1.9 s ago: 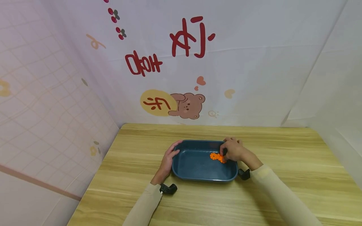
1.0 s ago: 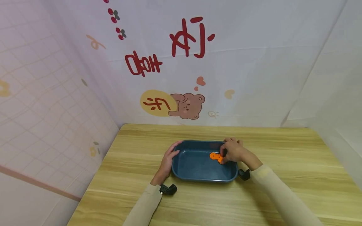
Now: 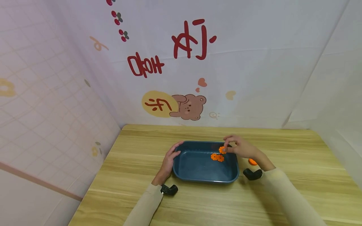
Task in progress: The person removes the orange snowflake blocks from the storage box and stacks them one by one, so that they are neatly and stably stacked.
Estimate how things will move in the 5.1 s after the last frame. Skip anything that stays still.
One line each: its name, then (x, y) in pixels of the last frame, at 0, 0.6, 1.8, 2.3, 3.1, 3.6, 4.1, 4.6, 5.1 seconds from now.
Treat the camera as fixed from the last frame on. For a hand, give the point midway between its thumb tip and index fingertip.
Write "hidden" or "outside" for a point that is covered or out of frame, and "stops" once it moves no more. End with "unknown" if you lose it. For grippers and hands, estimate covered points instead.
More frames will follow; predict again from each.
orange snowflake block: (223, 150) (243, 144) (257, 154) (255, 159) stops
right hand: (226, 152) (246, 143) (259, 155) (255, 160) (254, 162) (256, 156) (241, 144) (221, 152) (219, 159)

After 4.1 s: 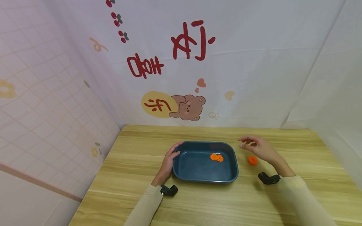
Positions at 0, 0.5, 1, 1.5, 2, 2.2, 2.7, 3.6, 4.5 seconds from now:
orange snowflake block: (220, 159) (220, 159) (219, 158) (219, 158) (220, 160) (220, 160) (220, 159) (236, 144) (254, 151)
right hand: (240, 144) (220, 152) (219, 159) (219, 159) (220, 161) (220, 160) (221, 159) (238, 143) (253, 152)

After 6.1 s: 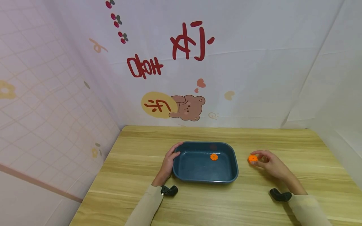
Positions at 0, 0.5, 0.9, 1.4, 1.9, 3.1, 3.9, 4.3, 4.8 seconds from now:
right hand: (253, 160) (253, 161) (253, 161) (251, 152) (228, 146) (214, 157) (214, 159) (216, 160) (219, 158)

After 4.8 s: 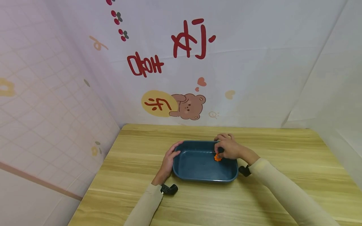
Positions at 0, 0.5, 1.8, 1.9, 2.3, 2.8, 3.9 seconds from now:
orange snowflake block: (218, 158) (218, 150) (254, 145) (255, 145) (257, 150) (256, 157) (253, 158)
right hand: (219, 158) (221, 151) (255, 145) (256, 146) (259, 151) (258, 159) (254, 160)

